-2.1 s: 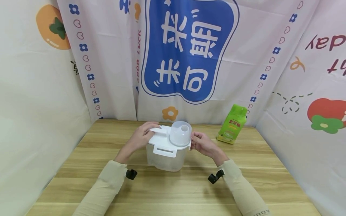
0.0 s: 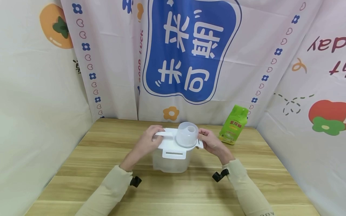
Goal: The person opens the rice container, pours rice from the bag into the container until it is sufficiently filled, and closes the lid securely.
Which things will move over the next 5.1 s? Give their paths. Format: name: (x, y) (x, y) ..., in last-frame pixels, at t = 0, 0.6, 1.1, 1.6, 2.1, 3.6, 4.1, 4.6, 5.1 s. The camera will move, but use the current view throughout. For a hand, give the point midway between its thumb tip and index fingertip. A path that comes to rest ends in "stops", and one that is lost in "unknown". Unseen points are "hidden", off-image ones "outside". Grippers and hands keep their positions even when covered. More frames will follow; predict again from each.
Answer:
white lid with clear measuring cup: (177, 141) (179, 142) (180, 142) (182, 140) (180, 133) (132, 133) (127, 136) (124, 141) (124, 142)
clear plastic rice container: (172, 160) (174, 160) (174, 160) (175, 159) (179, 158) (181, 155) stops
left hand: (160, 135) (168, 137) (169, 135) (170, 134) (169, 128) (120, 129) (114, 134) (113, 139) (114, 138)
right hand: (191, 135) (189, 135) (189, 142) (184, 148) (188, 145) (191, 146) stops

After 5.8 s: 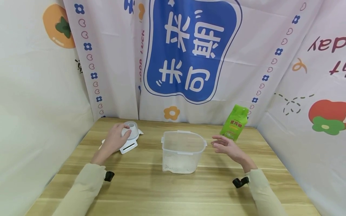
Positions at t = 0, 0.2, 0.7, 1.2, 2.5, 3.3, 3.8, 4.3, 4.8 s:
green rice bag: (235, 124) (235, 124) (235, 124) (235, 124) (234, 125) (232, 126) (232, 129) stops
left hand: (125, 129) (132, 130) (146, 134) (156, 137) (164, 143) stops
right hand: (209, 141) (215, 141) (227, 143) (234, 136) (226, 134) (224, 135) (222, 138) (223, 140) (220, 140)

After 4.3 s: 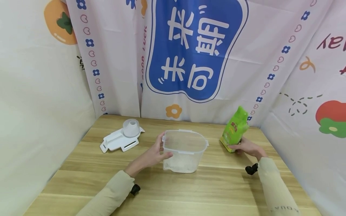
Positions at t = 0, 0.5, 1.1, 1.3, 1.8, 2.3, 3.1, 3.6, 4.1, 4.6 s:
green rice bag: (235, 130) (234, 131) (233, 132) (232, 133) (231, 137) (229, 141) (223, 141) (220, 138) (223, 134) (218, 127)
right hand: (225, 140) (223, 139) (222, 139) (222, 142) (220, 145) (219, 149) (216, 141) (212, 137) (212, 136) (211, 130)

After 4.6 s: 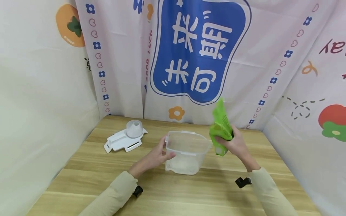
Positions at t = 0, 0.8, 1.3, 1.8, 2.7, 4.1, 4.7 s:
green rice bag: (221, 128) (204, 123) (198, 125) (198, 131) stops
right hand: (214, 132) (207, 131) (206, 131) (204, 130) (205, 128) stops

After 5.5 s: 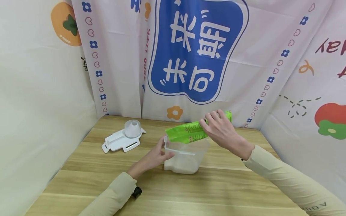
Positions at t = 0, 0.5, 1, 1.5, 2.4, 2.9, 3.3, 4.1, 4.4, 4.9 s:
right hand: (203, 123) (201, 123) (200, 123) (200, 122) (199, 122) (197, 121) (196, 121) (195, 120) (193, 121) (191, 121)

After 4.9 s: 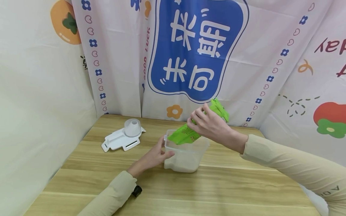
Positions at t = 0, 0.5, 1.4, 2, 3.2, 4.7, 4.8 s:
right hand: (191, 120) (191, 119) (186, 121) (184, 123) (180, 120) stops

